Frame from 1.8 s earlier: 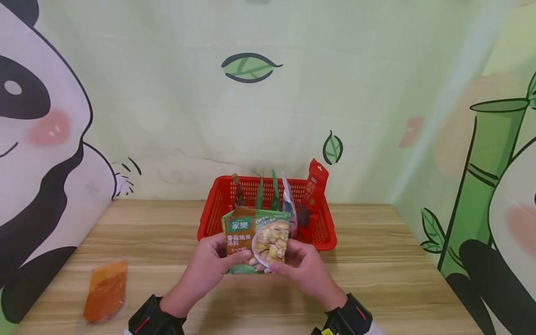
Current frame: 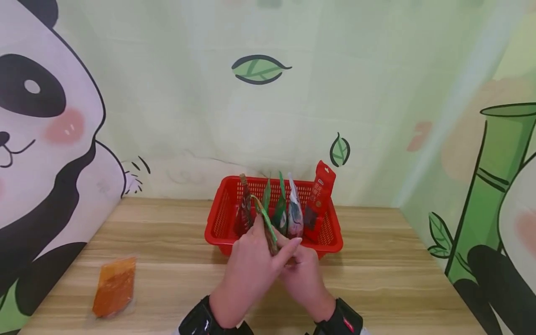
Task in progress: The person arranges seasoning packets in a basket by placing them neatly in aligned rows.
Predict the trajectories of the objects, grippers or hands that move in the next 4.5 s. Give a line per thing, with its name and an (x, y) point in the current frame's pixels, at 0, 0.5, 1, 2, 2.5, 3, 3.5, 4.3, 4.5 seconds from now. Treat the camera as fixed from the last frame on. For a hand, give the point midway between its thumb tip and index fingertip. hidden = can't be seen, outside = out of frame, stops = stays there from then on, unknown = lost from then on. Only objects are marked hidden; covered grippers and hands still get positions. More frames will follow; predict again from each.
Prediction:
green and brown soup seasoning packet: (267, 224) (261, 222) (245, 216) (223, 205) (221, 197) (227, 194) (228, 206) (234, 207) (235, 208)
left hand: (279, 221) (265, 224) (247, 220) (224, 198) (223, 191) (229, 187) (230, 192) (234, 193) (235, 196)
right hand: (265, 238) (254, 247) (266, 241) (291, 246) stops

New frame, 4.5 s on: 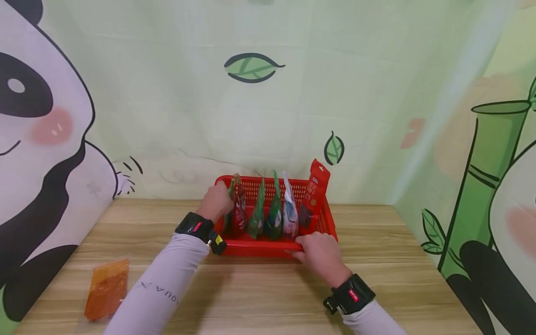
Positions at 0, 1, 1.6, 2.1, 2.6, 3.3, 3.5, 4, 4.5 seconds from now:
left hand: (230, 196) (233, 207) (223, 207) (165, 233) (115, 277) stops

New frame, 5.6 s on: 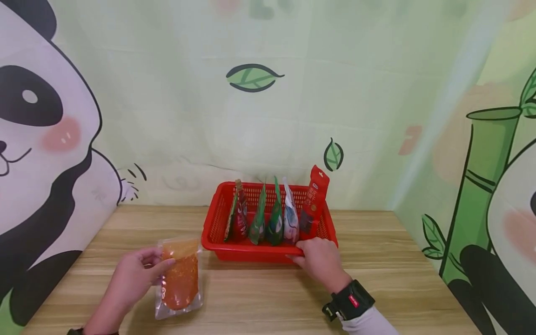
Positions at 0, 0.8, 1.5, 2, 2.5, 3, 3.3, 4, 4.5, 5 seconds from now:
clear pouch of orange powder: (179, 277) (249, 263) (265, 255) (265, 251) (261, 228) (252, 226) (249, 227) (226, 234) stops
left hand: (179, 254) (241, 246) (257, 239) (250, 229) (264, 226) (263, 225) (257, 227) (242, 225) (236, 224) (236, 226)
right hand: (288, 248) (287, 249) (269, 252) (265, 250) (261, 246) (252, 247) (248, 248) (274, 248) (288, 251) (290, 248)

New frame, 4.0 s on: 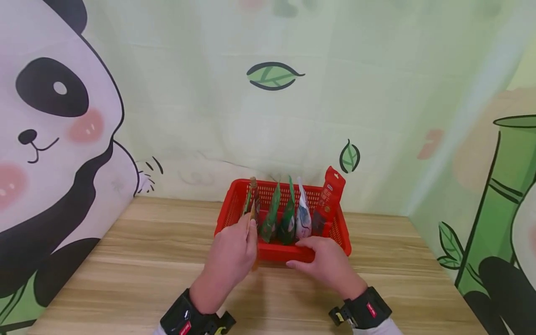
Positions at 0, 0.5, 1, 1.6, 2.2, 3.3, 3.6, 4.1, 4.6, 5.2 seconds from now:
clear pouch of orange powder: (250, 233) (247, 233) (249, 234) (232, 203) (229, 199) (235, 209) (236, 209) (237, 209) (234, 212) (234, 213)
left hand: (256, 223) (251, 222) (250, 223) (227, 187) (229, 184) (234, 204) (234, 204) (236, 207) (237, 201) (227, 199)
right hand: (286, 247) (299, 251) stops

